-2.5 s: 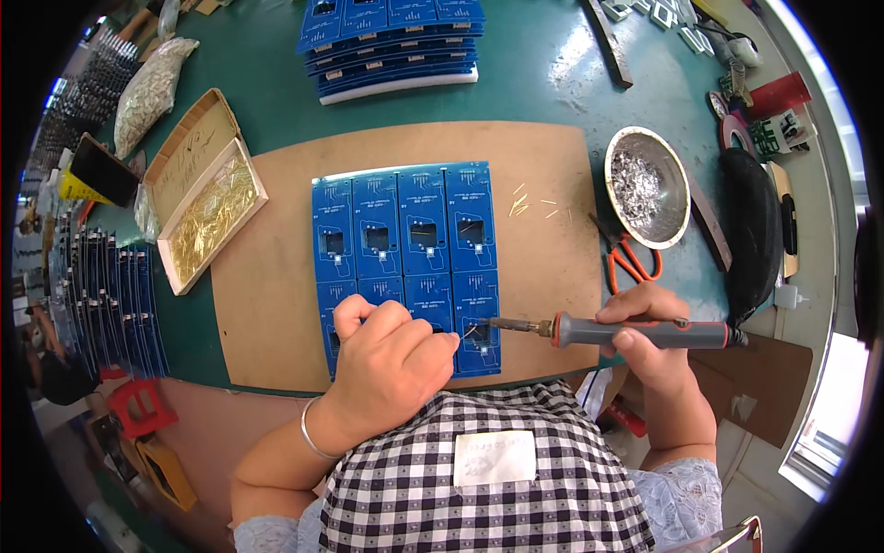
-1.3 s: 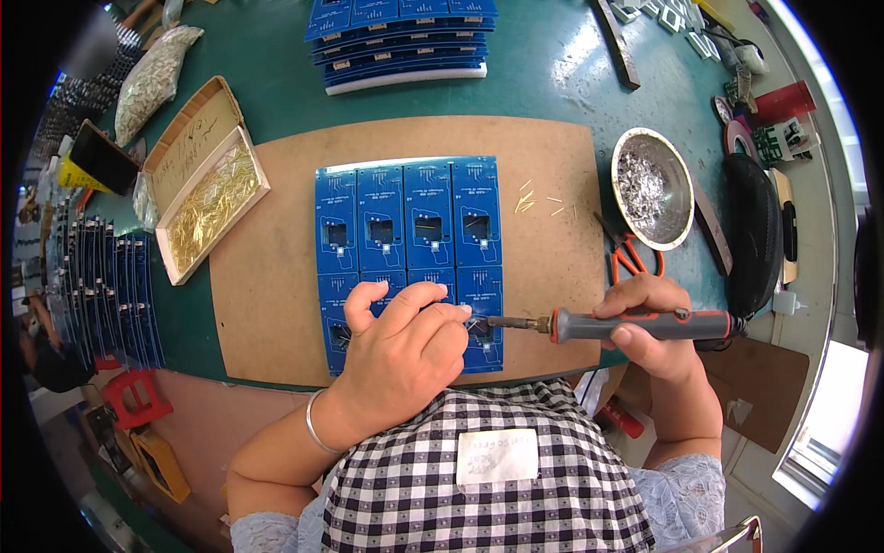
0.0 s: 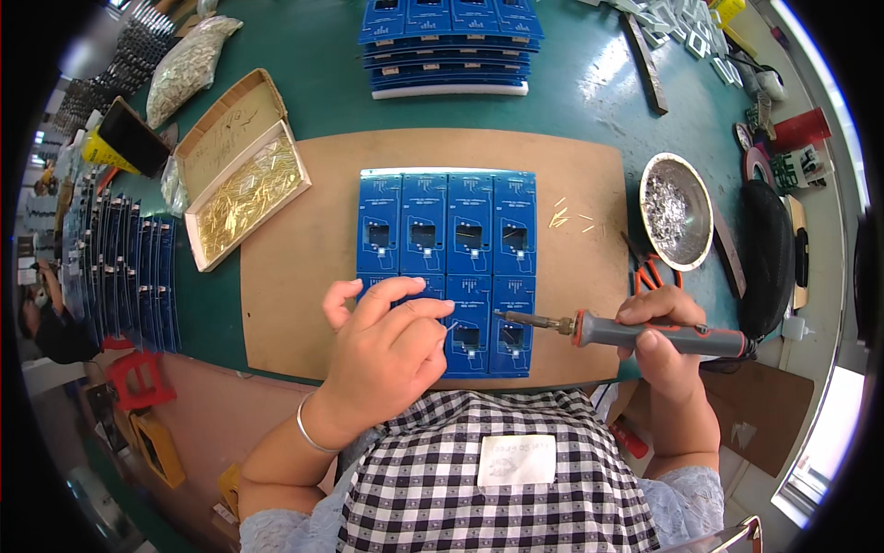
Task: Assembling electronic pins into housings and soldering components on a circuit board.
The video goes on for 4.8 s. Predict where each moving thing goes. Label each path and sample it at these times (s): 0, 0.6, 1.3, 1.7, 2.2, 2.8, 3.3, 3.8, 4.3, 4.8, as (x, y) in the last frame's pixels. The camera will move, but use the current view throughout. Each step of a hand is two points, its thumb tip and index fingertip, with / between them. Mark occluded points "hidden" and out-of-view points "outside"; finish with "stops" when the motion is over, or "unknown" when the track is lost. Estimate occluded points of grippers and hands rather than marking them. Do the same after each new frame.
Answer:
gray and orange soldering iron: (613, 333) (588, 341) (583, 339) (589, 336) (554, 335) (463, 354) (570, 319) (541, 328) (536, 325) (550, 318)
thin solder wire: (452, 326) (461, 330) (458, 329) (409, 330) (402, 361) (447, 388) (411, 350) (418, 340) (416, 337) (384, 342)
left hand: (433, 338)/(431, 340) (439, 343)/(441, 345) (437, 339)/(438, 340) (402, 337)/(398, 332) (395, 359)/(388, 351) (443, 400)/(433, 390) (389, 362)/(386, 367) (395, 358)/(394, 362) (396, 352)/(395, 359) (366, 356)/(362, 363)
right hand: (636, 342)/(625, 323) (594, 345)/(586, 328) (589, 348)/(582, 327) (603, 343)/(596, 320) (561, 340)/(559, 322) (457, 401)/(446, 383) (588, 331)/(567, 295) (549, 343)/(535, 311) (544, 340)/(530, 308) (564, 329)/(545, 301)

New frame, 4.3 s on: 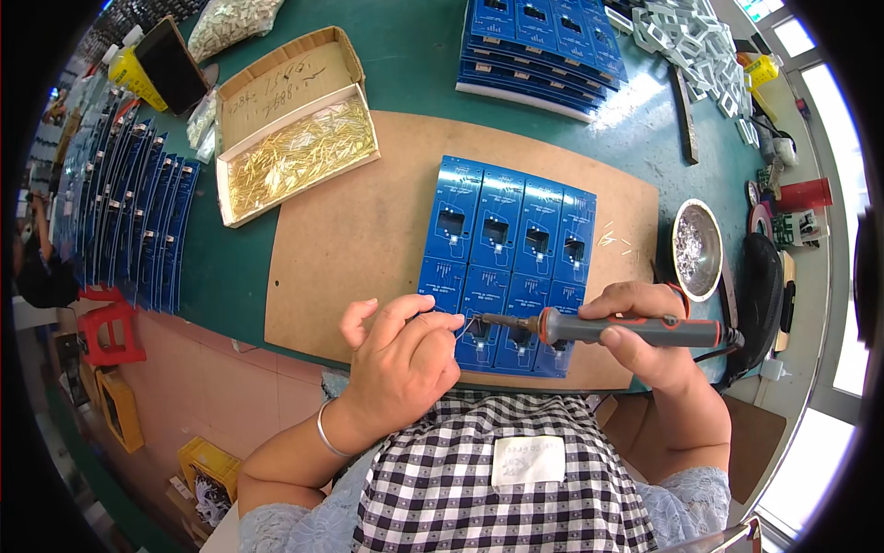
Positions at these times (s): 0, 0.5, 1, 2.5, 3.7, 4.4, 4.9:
gray and orange soldering iron: (591, 329) (607, 323) (596, 335) (566, 330) (565, 304) (558, 304) (557, 304)
thin solder wire: (464, 330) (432, 331) (437, 335) (427, 323) (433, 252) (435, 249) (441, 254)
left hand: (439, 343)/(442, 350) (409, 344)/(408, 350) (410, 350)/(411, 355) (404, 335)/(402, 341) (408, 265)/(406, 264) (411, 261)/(410, 258) (415, 265)/(417, 263)
right hand: (600, 342)/(584, 314) (622, 333)/(601, 309) (607, 339)/(591, 322) (577, 339)/(560, 313) (588, 310)/(571, 291) (576, 307)/(563, 292) (573, 313)/(560, 292)

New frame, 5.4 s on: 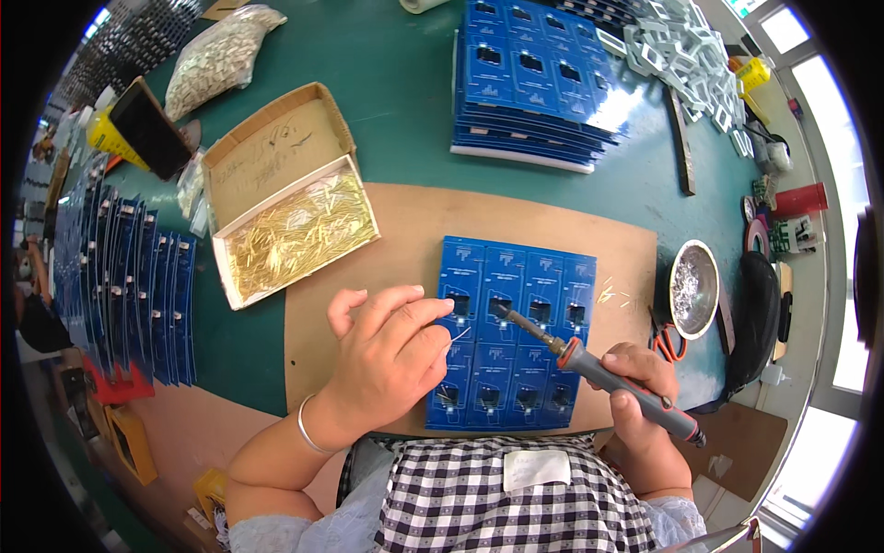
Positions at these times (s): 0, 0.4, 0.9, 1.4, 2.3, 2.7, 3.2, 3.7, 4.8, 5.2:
gray and orange soldering iron: (599, 375) (597, 369) (591, 369) (591, 368) (618, 370) (617, 370) (632, 361) (638, 373) (660, 343) (620, 297)
thin solder wire: (460, 335) (482, 330) (485, 330) (484, 325) (522, 331) (522, 325) (526, 320) (558, 329) (516, 311) (431, 290)
left hand: (436, 343)/(436, 341) (457, 339)/(459, 338) (454, 338)/(463, 340) (457, 330)/(463, 332) (492, 336)/(504, 336) (495, 331)/(507, 328) (498, 323)/(510, 322) (531, 336)/(544, 334) (501, 315)/(502, 310) (420, 303)/(408, 300)
right hand: (607, 398)/(602, 361) (612, 375)/(597, 358) (607, 376)/(591, 358) (604, 375)/(591, 358) (631, 372)/(617, 357) (628, 370)/(617, 355) (649, 365)/(631, 349) (651, 374)/(637, 362) (681, 353)/(663, 332) (636, 306)/(618, 288)

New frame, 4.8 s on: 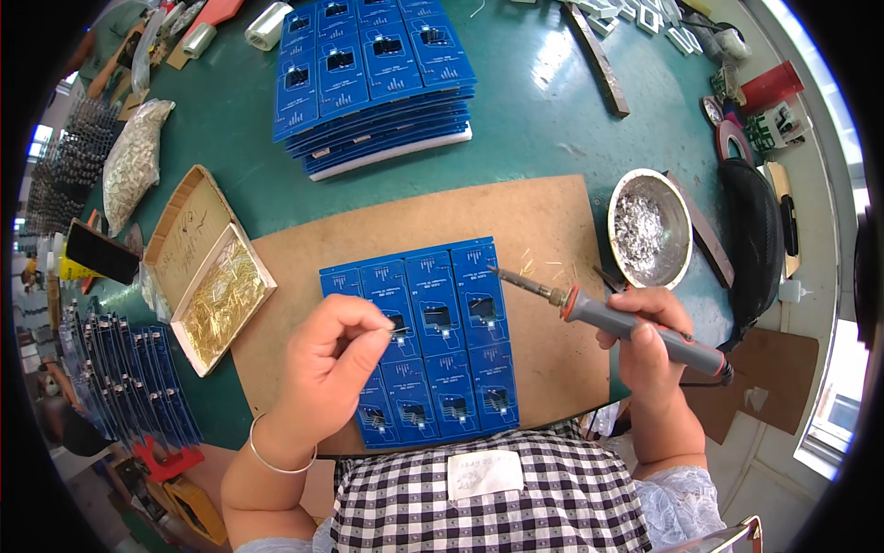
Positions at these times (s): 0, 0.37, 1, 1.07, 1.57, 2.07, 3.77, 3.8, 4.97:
gray and orange soldering iron: (606, 319) (512, 289) (465, 300) (465, 300) (446, 288) (485, 271) (512, 286) (513, 286) (552, 289)
thin solder wire: (399, 330) (331, 324) (363, 328) (363, 328) (358, 325) (341, 327) (391, 319) (390, 319) (432, 315)
left hand: (383, 339)/(381, 334) (326, 337)/(312, 339) (354, 343)/(342, 349) (354, 343)/(341, 349) (349, 338)/(338, 343) (337, 340)/(324, 338) (375, 333)/(366, 331) (373, 334)/(364, 331) (415, 326)/(409, 328)
right hand: (634, 330)/(612, 303) (528, 298)/(514, 274) (468, 296)/(460, 286) (467, 298)/(459, 286) (452, 290)/(443, 276) (500, 267)/(482, 256) (523, 290)/(504, 277) (526, 290)/(506, 276) (566, 298)/(546, 282)

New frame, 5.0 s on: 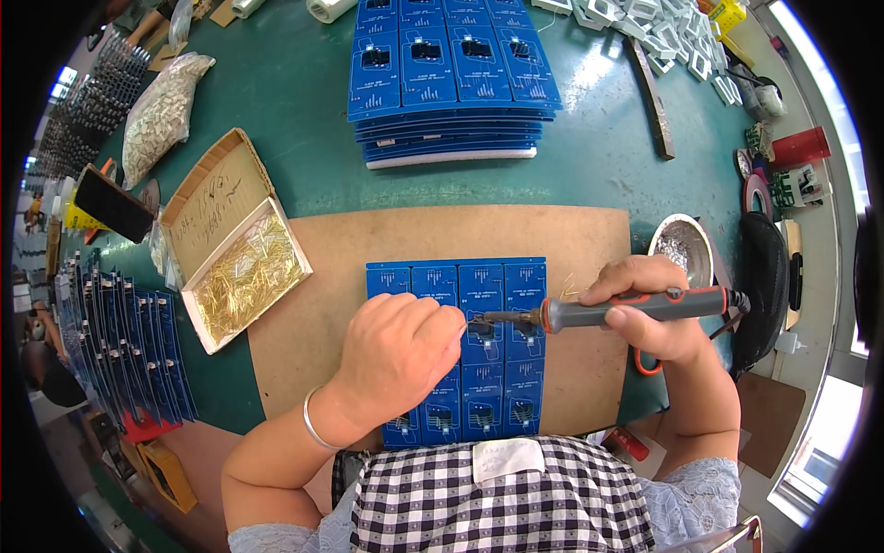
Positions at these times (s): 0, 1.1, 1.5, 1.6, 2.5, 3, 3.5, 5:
gray and orange soldering iron: (594, 312) (689, 309) (687, 302) (687, 301) (694, 294) (730, 316) (703, 340) (697, 385)
thin solder wire: (471, 321) (513, 319) (510, 320) (510, 320) hidden hidden hidden hidden
left hand: (451, 330)/(448, 332) (489, 328)/(492, 324) (483, 329)/(487, 327) (482, 337)/(489, 332) unknown
right hand: (607, 322)/(588, 304) (643, 330)/(626, 313) unknown

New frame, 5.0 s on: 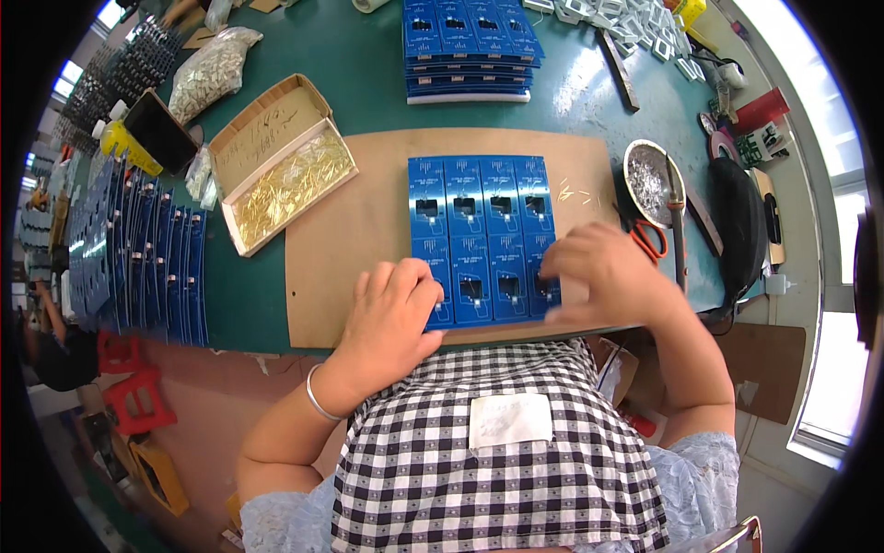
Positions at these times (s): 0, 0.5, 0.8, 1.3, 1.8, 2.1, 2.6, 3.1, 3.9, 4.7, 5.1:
blue circuit board panel: (485, 238) (490, 236) (494, 239) (498, 237) (509, 232) (520, 168) outside outside (473, 13) stops
left hand: (435, 331)/(434, 304) (437, 327)/(437, 300) (445, 337)/(438, 308) (441, 339)/(441, 305) (446, 336)/(448, 305) (433, 312)/(419, 261) (385, 254)/(362, 203) unknown
right hand: (558, 299)/(556, 265) (509, 168)/(511, 155) (505, 162)/(513, 157) (506, 161)/(512, 161) (532, 161)/(524, 152) (618, 88)/(594, 50) outside (526, 25)/(521, 22) (579, 408)/(543, 409) (571, 523)/(554, 520) (550, 552)/(464, 528)

